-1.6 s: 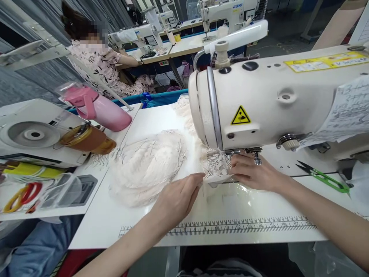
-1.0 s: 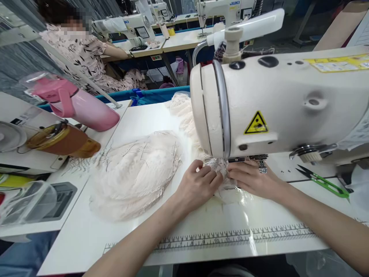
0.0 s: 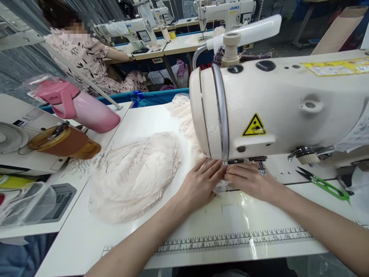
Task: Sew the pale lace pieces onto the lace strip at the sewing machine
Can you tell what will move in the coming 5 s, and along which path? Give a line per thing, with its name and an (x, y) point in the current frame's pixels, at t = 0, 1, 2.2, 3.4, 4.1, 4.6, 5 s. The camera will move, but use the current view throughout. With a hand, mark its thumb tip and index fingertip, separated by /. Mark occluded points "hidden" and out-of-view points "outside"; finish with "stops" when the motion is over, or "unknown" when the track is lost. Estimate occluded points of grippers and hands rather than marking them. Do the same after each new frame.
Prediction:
left hand: (213, 182)/(226, 168) (214, 182)/(227, 173) (220, 183)/(223, 168) (219, 179)/(224, 172) (212, 183)/(219, 180) (219, 184)/(214, 188) (218, 188)/(226, 169)

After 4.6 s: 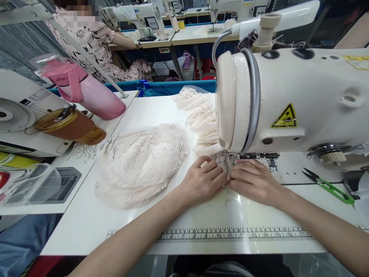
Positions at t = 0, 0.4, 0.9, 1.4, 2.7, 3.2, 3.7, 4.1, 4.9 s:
pale lace piece: (224, 165) (225, 165) (223, 165) (224, 165) (224, 162) (223, 160) (222, 158) (222, 157) (219, 155)
left hand: (226, 178)/(220, 181) (223, 182)/(233, 164) (222, 181)/(233, 164) (227, 180)/(233, 162) (227, 178)/(230, 172) (221, 172)/(226, 169) (223, 175)/(227, 163) (226, 176)/(232, 161) (227, 173)/(229, 162)
right hand: (234, 181)/(229, 186) (234, 183)/(229, 187) (231, 184)/(227, 186) (235, 181)/(230, 184) (239, 174)/(234, 176) unknown

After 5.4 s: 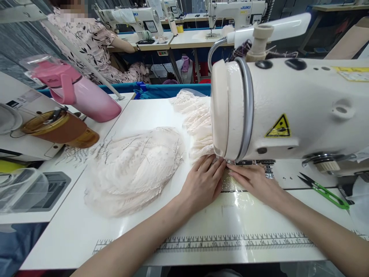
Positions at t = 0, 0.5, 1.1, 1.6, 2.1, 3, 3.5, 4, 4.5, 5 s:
pale lace piece: (214, 158) (213, 156) (211, 155) (203, 154) (203, 154) (203, 154) (203, 154) (203, 154) (203, 154) hidden
pale lace piece: hidden hidden (138, 168) (139, 164) (29, 167) (232, 208) (225, 195) (224, 192) (225, 192) (221, 185)
left hand: (223, 178)/(226, 164) (222, 177)/(224, 163) (224, 177)/(225, 166) (158, 158)/(163, 164) outside/(62, 150) (235, 197)/(233, 177) (232, 187)/(233, 169) (231, 186)/(231, 169) (232, 186)/(232, 168) (237, 233)/(228, 219)
right hand: (234, 176)/(228, 165) (234, 174)/(227, 163) (240, 171)/(235, 167) (239, 170)/(236, 170) (241, 171)/(237, 169) (244, 172)/(229, 169) (240, 169)/(231, 160) unknown

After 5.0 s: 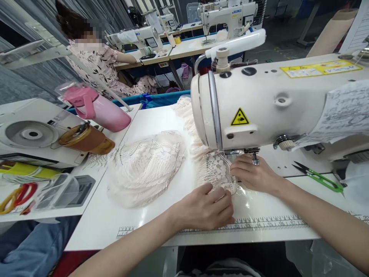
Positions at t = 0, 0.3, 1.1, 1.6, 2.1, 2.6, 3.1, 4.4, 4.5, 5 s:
pale lace piece: (217, 175) (214, 172) (213, 167) (214, 168) (215, 166) (214, 165) (213, 164) (214, 160) stops
left hand: (232, 216)/(225, 204) (213, 205)/(220, 200) (232, 187)/(226, 183) (219, 179)/(224, 181) (221, 184)/(228, 180) (222, 180)/(229, 176) (214, 178)/(221, 177) (218, 174)/(225, 162) stops
right hand: (245, 169)/(235, 174) (242, 172)/(234, 176) (237, 176)/(233, 178) (236, 178)/(228, 180) (235, 176)/(225, 177) (238, 171)/(229, 170) (230, 178)/(222, 177) (233, 166)/(225, 165) (233, 165)/(224, 163) (234, 166)/(227, 159)

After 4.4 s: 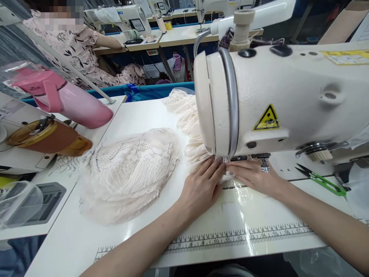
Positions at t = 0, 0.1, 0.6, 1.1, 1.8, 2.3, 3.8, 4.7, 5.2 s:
pale lace piece: (214, 164) (215, 163) (214, 162) (213, 161) (212, 159) (213, 159) (210, 158) stops
left hand: (219, 180)/(226, 166) (219, 179)/(227, 166) (221, 178)/(228, 169) (215, 176)/(222, 172) (214, 178)/(224, 166) (217, 179)/(224, 166) (214, 177)/(221, 169) (215, 176)/(219, 164) (220, 178)/(224, 164)
right hand: (236, 171)/(227, 170) (235, 170)/(226, 167) (236, 170)/(228, 163) (232, 173)/(223, 173) (231, 175)/(224, 178) (233, 173)/(227, 174) (231, 174)/(223, 177) unknown

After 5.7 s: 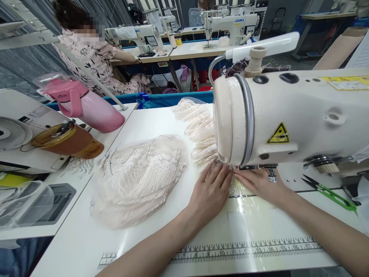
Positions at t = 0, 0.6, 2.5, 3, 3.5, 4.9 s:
pale lace piece: hidden (142, 178) (223, 191) (230, 208) (226, 196) (225, 181)
left hand: (227, 185)/(233, 172) (225, 181)/(227, 170) (219, 205)/(226, 199) (227, 199)/(233, 193) (230, 186)/(235, 172) (233, 223)/(231, 192)

